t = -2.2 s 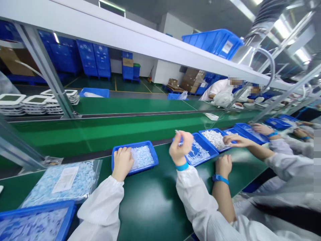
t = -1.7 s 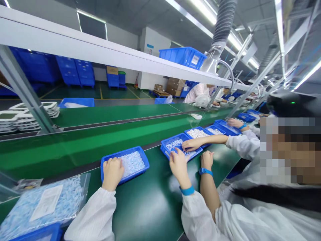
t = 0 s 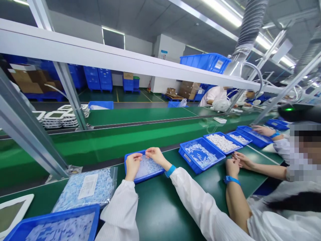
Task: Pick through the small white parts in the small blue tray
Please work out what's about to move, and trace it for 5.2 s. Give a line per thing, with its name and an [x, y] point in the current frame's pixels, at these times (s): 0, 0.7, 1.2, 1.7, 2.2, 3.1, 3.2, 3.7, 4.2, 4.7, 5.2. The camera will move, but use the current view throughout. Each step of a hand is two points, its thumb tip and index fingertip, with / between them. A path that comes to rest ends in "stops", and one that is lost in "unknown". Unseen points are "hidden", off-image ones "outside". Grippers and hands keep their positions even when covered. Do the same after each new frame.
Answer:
left hand: [139, 158]/[142, 155] [140, 150]/[142, 152] [144, 153]/[144, 154] [146, 154]/[145, 153] [146, 155]/[145, 155] [144, 155]/[145, 156] [145, 156]/[146, 157] [144, 158]/[146, 159] [145, 159]/[146, 161] [145, 155]/[145, 156] [144, 156]/[146, 157]
right hand: [144, 153]/[145, 153] [146, 149]/[146, 154] [145, 153]/[143, 155] [146, 152]/[144, 153] [146, 154]/[144, 154] [147, 152]/[149, 155] [147, 153]/[148, 155] [148, 155]/[149, 157] [164, 150]/[162, 149] [149, 148]/[150, 151] [147, 152]/[149, 155]

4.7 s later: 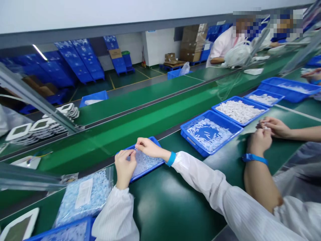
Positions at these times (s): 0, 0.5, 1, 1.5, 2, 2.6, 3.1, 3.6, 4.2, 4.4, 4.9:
small pale plastic part: [135, 149] [136, 149] [136, 151] [134, 153] [134, 153] [133, 151] [134, 152] [135, 153] [135, 152] [143, 145] [179, 133]
left hand: [134, 152]/[136, 152] [134, 153]/[137, 153] [134, 153]/[137, 154] [133, 155]/[137, 155] [132, 155]/[137, 159] [130, 154]/[134, 153] [130, 156]/[135, 154] [131, 158]/[136, 156] [132, 157]/[137, 157] [133, 154]/[136, 149] [128, 164]/[132, 161]
right hand: [137, 143]/[139, 146] [137, 147]/[140, 150] [137, 149]/[139, 152] [138, 152]/[138, 155] [137, 152]/[138, 155] [134, 150]/[138, 155] [136, 152]/[136, 156] [139, 153]/[138, 158] [136, 154]/[138, 158] [145, 143]/[146, 146] [181, 135]/[178, 138]

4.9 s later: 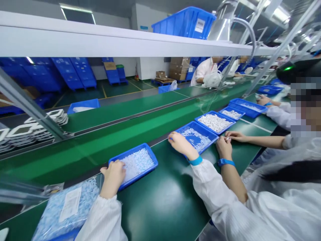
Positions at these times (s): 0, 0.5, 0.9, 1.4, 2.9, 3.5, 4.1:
left hand: [122, 168]/[125, 165] [120, 168]/[124, 168] [120, 162]/[123, 164] [126, 158]/[130, 155] [125, 161]/[129, 162] [126, 158]/[129, 158] [125, 160]/[129, 163]
right hand: [170, 140]/[168, 142] [139, 159]/[136, 160] [138, 152]/[134, 154] [128, 152]/[128, 153] [131, 156]/[131, 160] [130, 153]/[132, 158] [129, 154]/[132, 160]

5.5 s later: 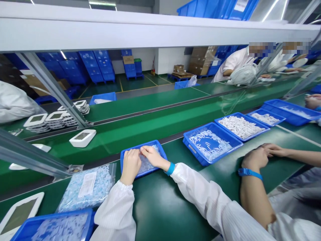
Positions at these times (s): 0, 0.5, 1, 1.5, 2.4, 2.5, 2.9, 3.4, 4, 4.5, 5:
left hand: [138, 153]/[141, 153] [131, 159]/[133, 159] [129, 163]/[134, 163] [130, 161]/[132, 163] [133, 156]/[136, 159] [134, 154]/[138, 155] [135, 153]/[139, 149] [135, 151]/[137, 150] [136, 152]/[140, 151] [138, 152]/[140, 153] [137, 154]/[140, 155]
right hand: [140, 148]/[142, 156] [201, 146]/[200, 143] [151, 159]/[151, 162] [150, 157]/[151, 159] [145, 155]/[141, 154] [140, 157]/[138, 155] [139, 154]/[139, 158] [140, 149]/[140, 151] [139, 150]/[140, 150] [141, 149]/[143, 153] [143, 151]/[143, 154]

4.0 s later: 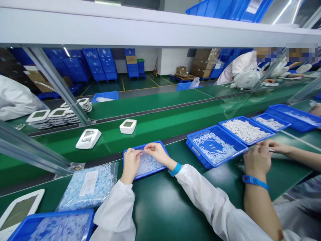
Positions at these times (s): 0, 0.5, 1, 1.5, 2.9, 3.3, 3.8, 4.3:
left hand: [140, 152]/[143, 151] [142, 152]/[144, 153] [141, 153]/[144, 155] [140, 155]/[144, 157] [142, 155]/[146, 158] [143, 155]/[146, 158] [144, 153]/[146, 153] [141, 153]/[144, 154]
right hand: [143, 150]/[144, 149] [145, 149]/[147, 153] [147, 151]/[147, 154] [148, 154]/[146, 156] [147, 151]/[148, 157] [147, 152]/[148, 158] [147, 148]/[151, 156] [146, 149]/[147, 155]

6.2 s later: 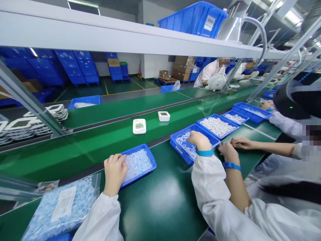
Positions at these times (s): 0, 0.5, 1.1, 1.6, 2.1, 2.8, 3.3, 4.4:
left hand: [123, 160]/[127, 156] [121, 164]/[124, 161] [121, 163]/[123, 164] [121, 158]/[123, 159] [123, 157]/[125, 156] [125, 157]/[127, 156] [128, 158]/[130, 158] [124, 160]/[128, 161]
right hand: [186, 137]/[187, 139] [138, 157]/[137, 157] [139, 158]/[137, 157] [138, 155]/[136, 154] [131, 153]/[128, 152] [128, 154]/[128, 155] [129, 152]/[133, 157] [129, 158]/[130, 163]

